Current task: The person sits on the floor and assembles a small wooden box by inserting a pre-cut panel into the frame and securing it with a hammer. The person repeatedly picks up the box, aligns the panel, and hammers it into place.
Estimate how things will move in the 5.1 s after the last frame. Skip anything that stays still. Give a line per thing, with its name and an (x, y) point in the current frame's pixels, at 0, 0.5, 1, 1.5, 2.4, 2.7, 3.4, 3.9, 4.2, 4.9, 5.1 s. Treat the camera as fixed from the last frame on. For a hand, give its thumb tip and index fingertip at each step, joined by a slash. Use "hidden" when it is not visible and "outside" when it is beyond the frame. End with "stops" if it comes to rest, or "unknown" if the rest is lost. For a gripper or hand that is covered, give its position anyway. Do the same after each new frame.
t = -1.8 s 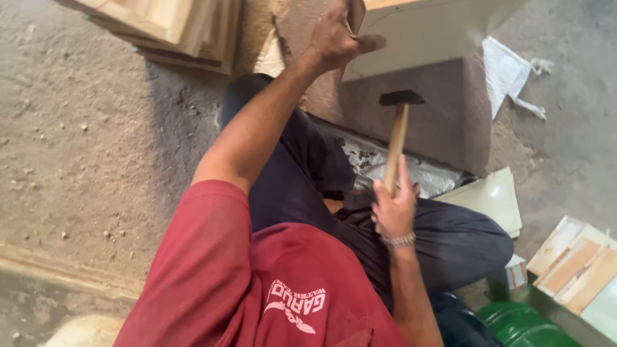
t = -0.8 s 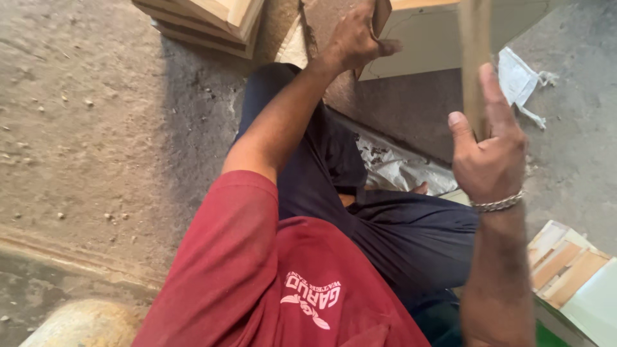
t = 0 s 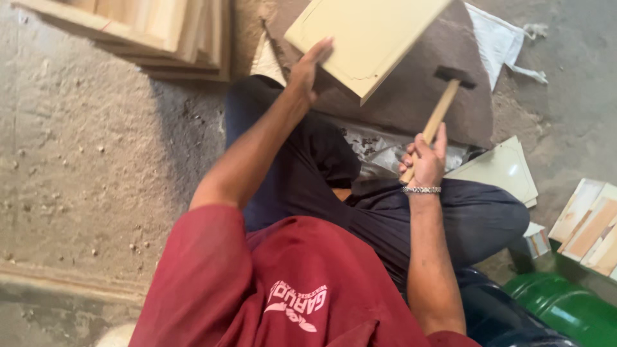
hammer with wooden handle: (437, 116) (412, 123) (411, 121) (423, 120) (352, 59) (354, 61) (413, 78) (399, 138) stops
wooden box with cream panel: (366, 34) (358, 45) (367, 30) (375, 28) (382, 17) (387, 19) (370, 31) (351, 40) (389, 55) (378, 79) (378, 62)
left hand: (334, 39)/(325, 40) (323, 59)/(345, 60) (331, 48)/(338, 40) (335, 52)/(315, 21) (346, 58)/(305, 18) (349, 60)/(304, 20) (337, 56)/(312, 28) (321, 68)/(333, 64) (353, 88)/(386, 85) (320, 30)/outside (323, 16)/outside
right hand: (421, 135)/(441, 118) (390, 134)/(423, 125) (404, 122)/(421, 113) (403, 128)/(406, 131) (370, 121)/(368, 68) (374, 117)/(376, 66) (393, 124)/(421, 89) (390, 124)/(423, 107) (384, 106)/(421, 97) (417, 157)/(422, 152) (422, 143)/(429, 136)

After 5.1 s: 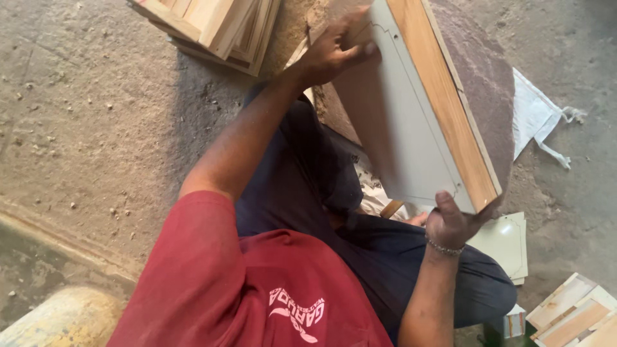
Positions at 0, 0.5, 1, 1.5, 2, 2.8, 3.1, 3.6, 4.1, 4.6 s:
hammer with wooden handle: (391, 208) (391, 208) (391, 208) (391, 208) (391, 208) (391, 208) (391, 208) (391, 208) (477, 149) (534, 127)
wooden box with cream panel: (416, 106) (394, 80) (387, 80) (376, 85) (375, 84) (382, 76) (385, 77) (389, 72) (386, 80) (381, 89)
left hand: (374, 53)/(378, 11) (355, 25)/(325, 25) (364, 36)/(327, 11) (372, 185)/(370, 184) (371, 184)/(373, 182) (443, 99)/(440, 100) (457, 73)/(458, 71) (460, 71)/(465, 67) (458, 74)/(453, 73) (454, 74)/(447, 74)
right hand: (442, 190)/(451, 185) (460, 92)/(460, 88) (449, 85)/(449, 103) (449, 90)/(450, 101) (447, 90)/(446, 104) (452, 90)/(451, 104) (452, 92)/(451, 103) (453, 91)/(452, 103) (416, 166)/(444, 166) (453, 172)/(494, 158)

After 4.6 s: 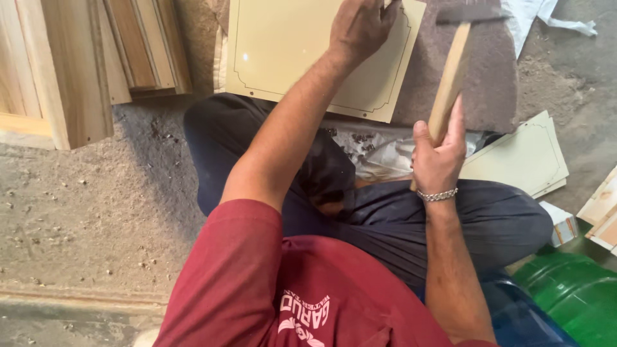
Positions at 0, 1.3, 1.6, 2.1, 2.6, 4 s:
hammer with wooden handle: (450, 82) (572, 115) (436, 58) (416, 56) (446, 61) (400, 123)
wooden box with cream panel: (320, 53) (322, 60) (331, 57) (317, 57) (324, 52) (305, 55)
left hand: outside/(388, 3) (386, 13)/(386, 15) (385, 17)/(383, 14) (386, 5)/(383, 5) (384, 2)/(380, 5) (303, 92)/(273, 94)
right hand: (422, 124)/(467, 91) (455, 125)/(509, 95) (422, 109)/(455, 74) (407, 110)/(428, 69) (422, 107)/(456, 78) (354, 15)/outside

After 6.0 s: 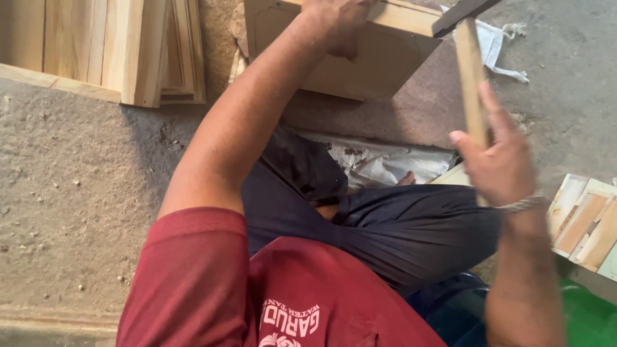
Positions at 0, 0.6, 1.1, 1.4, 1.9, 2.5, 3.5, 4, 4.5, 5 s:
hammer with wooden handle: (471, 82) (464, 79) (472, 73) (417, 117) (395, 107) (394, 110) (392, 108) (416, 102) (395, 101) (400, 99)
wooden box with cream panel: (352, 48) (349, 49) (349, 51) (330, 43) (308, 40) (308, 40) (308, 40) (310, 40) (302, 39) (301, 43)
left hand: (353, 60)/(369, 6) (353, 57)/(361, 17) (352, 52)/(357, 26) (349, 55)/(353, 35) (341, 150)/(341, 141) (347, 153)/(346, 151) (369, 58)/(370, 52) (372, 59)/(373, 56) (365, 57)/(364, 50) (364, 58)/(360, 51)
right hand: (455, 130)/(494, 75) (462, 135)/(494, 81) (445, 127)/(488, 82) (394, 134)/(428, 109) (375, 131)/(401, 109) (376, 125)/(392, 108) (378, 120)/(392, 104) (390, 133)/(427, 110) (376, 143)/(405, 114) (377, 141)/(408, 111)

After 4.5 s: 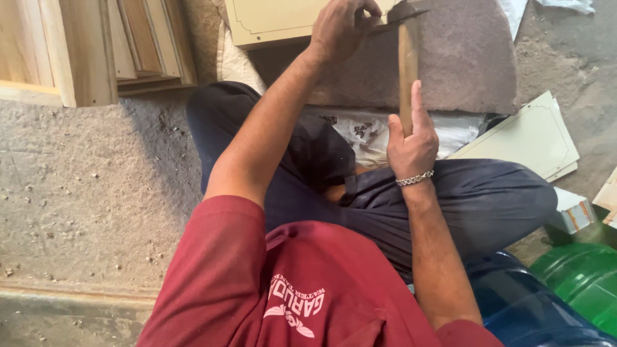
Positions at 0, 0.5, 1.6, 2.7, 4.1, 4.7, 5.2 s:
hammer with wooden handle: (409, 67) (412, 64) (470, 56) (427, 78) hidden (403, 102) (403, 102)
wooden box with cream panel: (304, 17) (303, 21) (315, 26) (306, 31) (588, 189) outside outside
left hand: (375, 20)/(373, 12) (375, 21)/(369, 14) (373, 29)/(363, 11) (319, 14)/outside (281, 39)/(285, 17) (274, 56)/(277, 47) (279, 78)/(281, 65)
right hand: (391, 117)/(420, 82) (392, 116)/(419, 79) (446, 110)/(456, 93) (401, 106)/(436, 80) (521, 174)/(517, 154) outside outside

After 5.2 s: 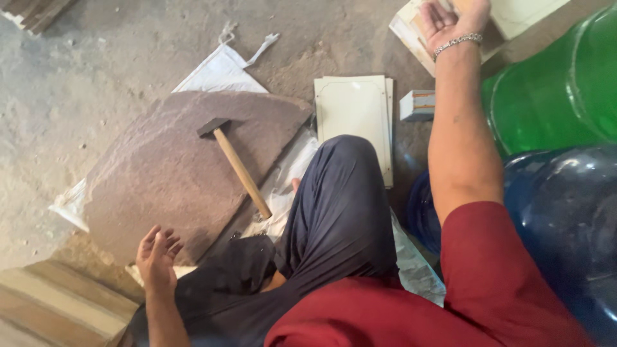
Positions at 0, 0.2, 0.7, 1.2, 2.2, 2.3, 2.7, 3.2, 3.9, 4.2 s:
hammer with wooden handle: (236, 164) (236, 164) (232, 120) (230, 114) (202, 116) (201, 113) (206, 107) (170, 127) (162, 144) (204, 161)
wooden box with cream panel: (509, 14) outside stops
open wooden box frame: (29, 326) (29, 326) (29, 326) (35, 318) (142, 180) (136, 181) (141, 165) stops
left hand: (159, 237)/(157, 228) (164, 223)/(161, 217) (23, 309)/outside (62, 338)/(58, 346) (144, 153)/(147, 156) (140, 158)/(153, 162) (136, 180)/(86, 160) (116, 171)/(94, 164) unknown
right hand: outside outside/(370, 5) (241, 157)/(244, 131) (239, 143)/(242, 122) (203, 123)/(213, 125) (202, 120)/(210, 121) (213, 121)/(212, 113) (195, 145)/(163, 105) (210, 166)/(167, 130) (234, 187)/(209, 146)

